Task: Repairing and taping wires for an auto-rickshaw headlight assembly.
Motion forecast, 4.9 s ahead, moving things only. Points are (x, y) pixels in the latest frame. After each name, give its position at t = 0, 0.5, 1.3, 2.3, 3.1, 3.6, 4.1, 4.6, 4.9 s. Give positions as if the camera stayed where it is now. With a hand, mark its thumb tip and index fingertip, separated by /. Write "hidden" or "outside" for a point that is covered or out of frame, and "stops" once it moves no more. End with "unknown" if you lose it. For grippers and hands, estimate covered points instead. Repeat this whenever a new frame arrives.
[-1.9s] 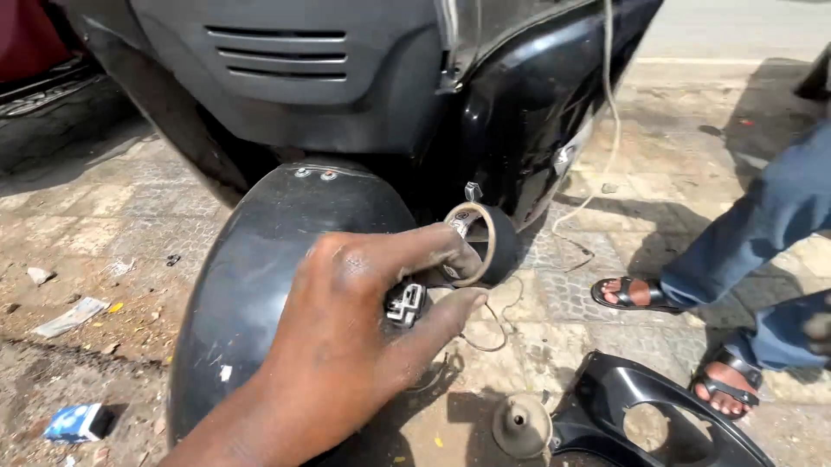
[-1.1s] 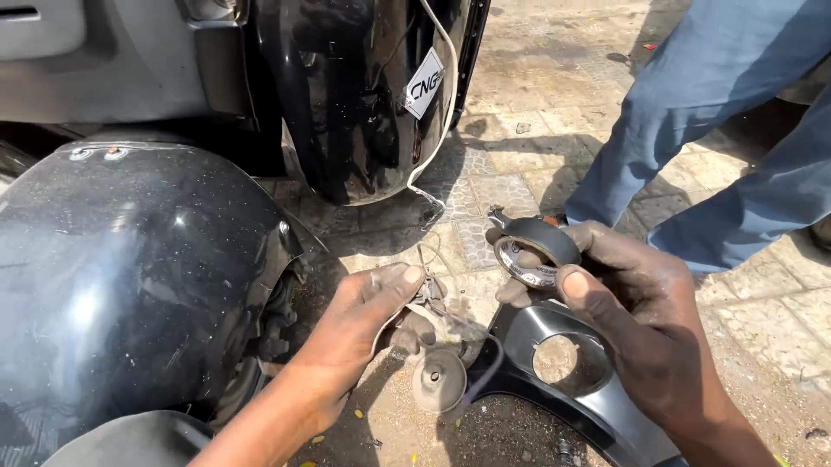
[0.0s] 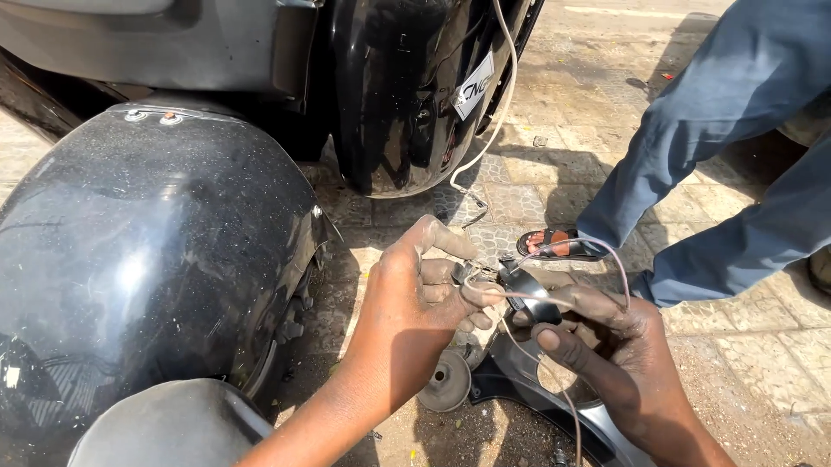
roll of black electrical tape: (530, 294) (576, 284) (580, 312) (554, 296) (528, 286) (521, 304) (519, 288) (534, 286) (529, 332)
headlight socket connector with wires: (465, 275) (473, 282) (501, 294) (481, 268) (476, 267) (464, 279) (469, 300) (477, 303) (477, 293)
left hand: (497, 290)/(471, 257) (509, 300)/(494, 269) (522, 316)/(510, 289) (496, 279)/(491, 252) (503, 277)/(494, 262) (500, 271)/(499, 279) (509, 323)/(506, 316) (501, 309)/(501, 300) (506, 300)/(499, 283)
right hand: (540, 337)/(535, 320) (595, 296)/(576, 263) (533, 307)/(527, 303) (559, 313)/(539, 269) (541, 316)/(527, 301) (523, 337)/(521, 322) (554, 347)/(540, 286) (531, 330)/(515, 299) (546, 332)/(528, 325)

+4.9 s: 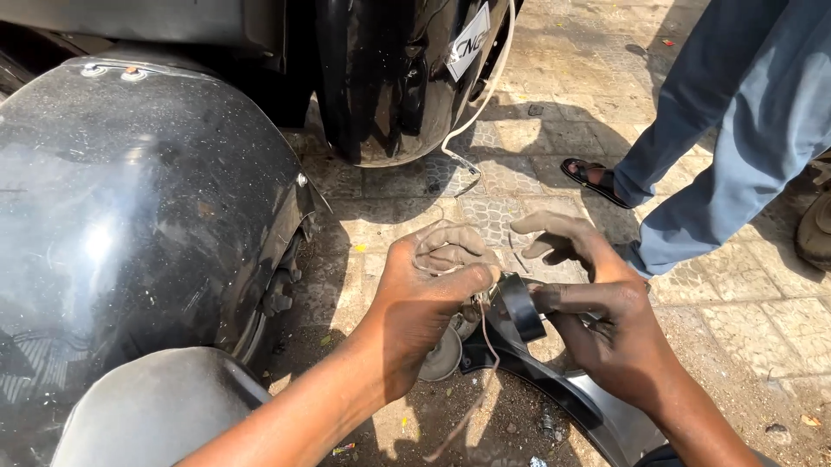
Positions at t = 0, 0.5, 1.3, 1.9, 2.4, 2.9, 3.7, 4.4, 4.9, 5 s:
roll of black electrical tape: (519, 309) (524, 313) (506, 246) (506, 245) (496, 247) (487, 227) (496, 302) (491, 298) (505, 257) (493, 256)
headlight socket connector with wires: (465, 269) (480, 271) (477, 270) (485, 280) (485, 278) (473, 270) (484, 272) (481, 273) (479, 274) (468, 282)
left hand: (496, 276)/(488, 258) (517, 281)/(515, 287) (512, 283)/(500, 262) (510, 271)/(502, 273) (494, 256)/(489, 267) (486, 249)/(488, 251) (516, 302)/(515, 256) (471, 281)/(477, 239) (485, 229)/(444, 245) (484, 247)/(468, 248)
right hand: (537, 308)/(518, 302) (538, 296)/(534, 275) (519, 281)/(526, 254) (521, 282)/(517, 261) (517, 280)/(531, 255) (510, 276)/(511, 262) (527, 280)/(520, 268) (522, 277)/(516, 277) (527, 280)/(528, 267) (517, 288)/(516, 276)

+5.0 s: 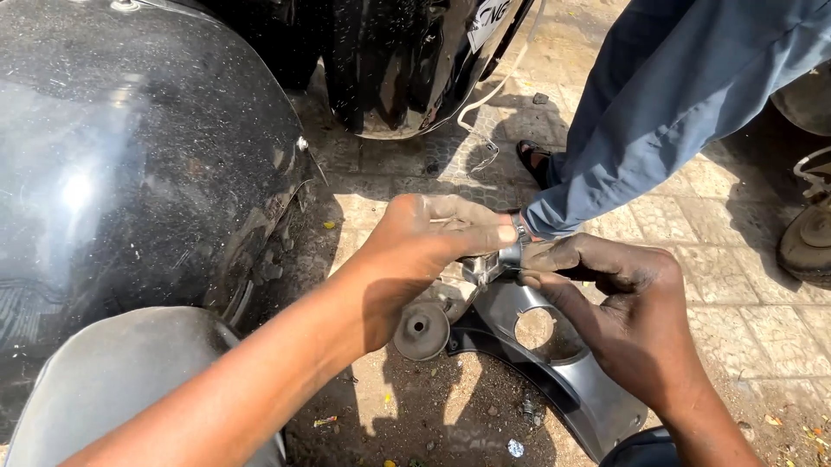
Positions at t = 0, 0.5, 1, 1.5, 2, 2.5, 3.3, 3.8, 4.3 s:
roll of black electrical tape: (512, 243) (548, 236) (516, 271) (517, 318) (521, 296) (490, 253) (501, 237) (493, 274) (525, 315)
headlight socket connector with wires: (480, 269) (505, 258) (503, 245) (503, 254) (503, 261) (499, 266) (492, 273) (497, 263) (503, 254)
left hand: (507, 232)/(482, 232) (501, 264)/(546, 200) (533, 269)/(520, 251) (531, 286)/(523, 228) (515, 328)/(513, 220) (502, 296)/(478, 179) (483, 293)/(495, 173) (470, 283)/(500, 227) (527, 285)/(526, 226)
right hand: (534, 278)/(532, 265) (548, 251)/(543, 260) (547, 276)/(553, 261) (541, 287)/(548, 272) (543, 279)/(535, 267) (524, 278)/(522, 280) (523, 275)/(521, 269) (528, 268)/(523, 276) (532, 269)/(528, 272)

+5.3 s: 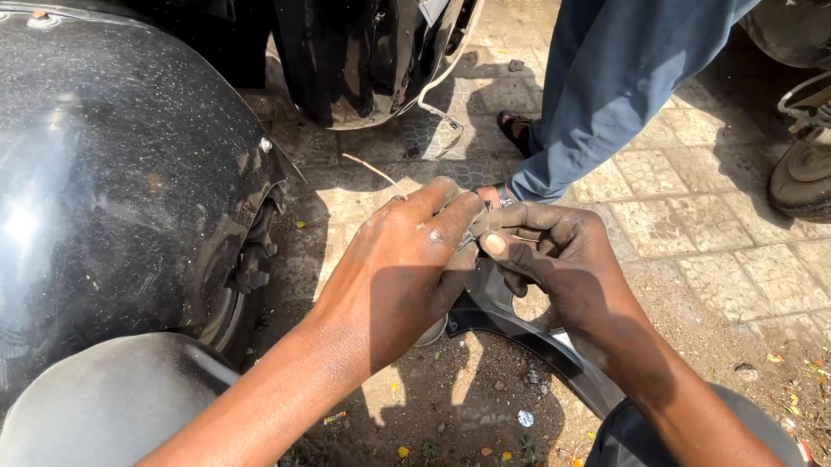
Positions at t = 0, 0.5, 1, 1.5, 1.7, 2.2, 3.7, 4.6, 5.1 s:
roll of black electrical tape: (498, 230) (501, 197) (489, 201) (503, 266) (471, 239) (483, 254) (494, 246) (474, 296) outside
headlight socket connector with wires: (467, 239) (478, 234) (458, 249) (445, 230) (424, 209) (430, 224) (453, 218) (431, 206) (408, 180)
left hand: (464, 276)/(486, 190) (473, 223)/(464, 224) (466, 222)/(469, 236) (476, 244)/(474, 240) (457, 217)/(460, 214) (469, 235)/(457, 231) (456, 202)/(474, 218) (440, 201)/(424, 220) (424, 171)/(422, 188)
right hand: (489, 240)/(481, 232) (502, 239)/(494, 217) (487, 254)/(486, 227) (522, 265)/(493, 253) (556, 217)/(543, 205) (465, 291)/(464, 217) (497, 226)/(473, 214) (443, 294)/(436, 283) (407, 454)/(402, 432)

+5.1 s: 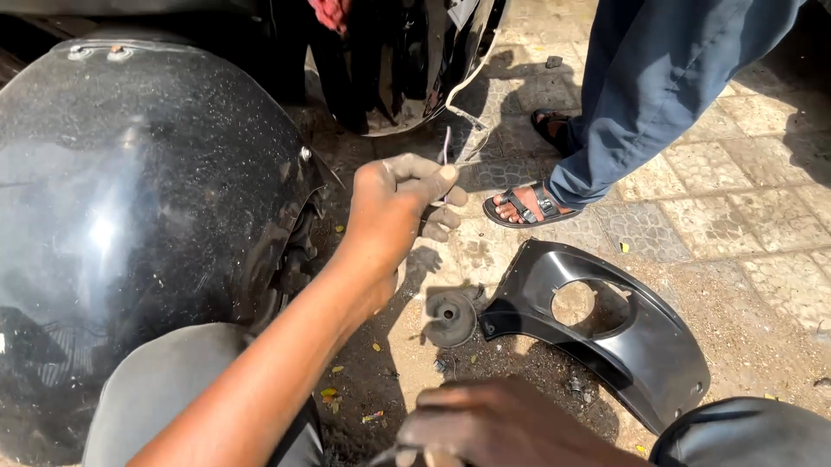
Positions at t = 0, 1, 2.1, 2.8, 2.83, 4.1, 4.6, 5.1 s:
roll of black electrical tape: (396, 458) (595, 248) (635, 242) (658, 229) (656, 229) (653, 262) (625, 265) (644, 258)
headlight socket connector with wires: (439, 182) (521, 249) (527, 289) (521, 302) (520, 303) (547, 288) (529, 240) (526, 255)
left hand: (453, 173)/(452, 189) (520, 271)/(515, 265) (547, 300)/(534, 307) (529, 330)/(510, 316) (528, 333)/(511, 321) (599, 263)/(613, 272) (565, 250)/(562, 254) (569, 256)/(562, 266)
right hand: (440, 447)/(435, 426) (563, 206)/(558, 224) (596, 208)/(587, 229) (618, 197)/(601, 230) (616, 199)/(601, 234) (620, 239)/(622, 249) (581, 241)/(580, 247) (623, 213)/(597, 234)

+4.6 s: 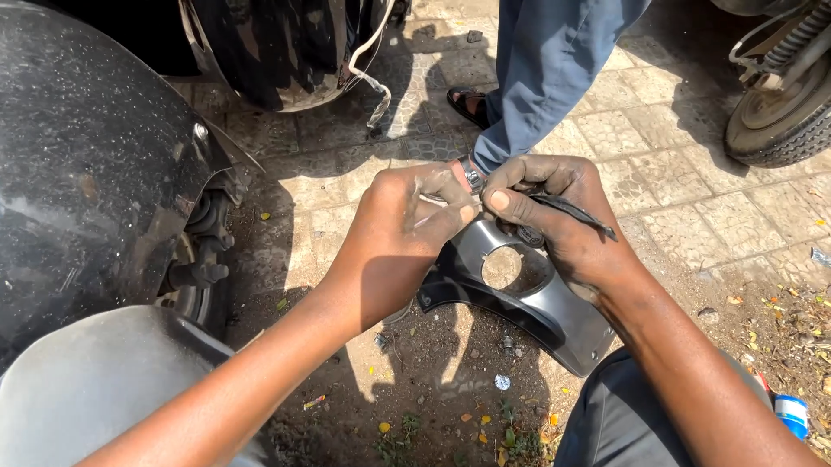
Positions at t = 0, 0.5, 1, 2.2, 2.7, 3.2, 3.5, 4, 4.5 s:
roll of black electrical tape: (526, 223) (541, 214) (552, 204) hidden hidden hidden hidden hidden hidden
headlight socket connector with wires: (435, 208) (432, 222) (442, 229) (369, 331) (386, 332) (484, 252) (558, 360) (581, 359) (442, 279)
left hand: (467, 213)/(466, 218) (471, 219)/(468, 230) (475, 224)/(473, 235) (376, 333)/(367, 328) (393, 341)/(382, 321) (439, 253)/(494, 209) (392, 338)/(387, 224) (436, 299)/(474, 241) (239, 45)/(367, 143)
right hand: (485, 203)/(486, 210) (518, 172)/(499, 196) (502, 176)/(504, 193) unknown

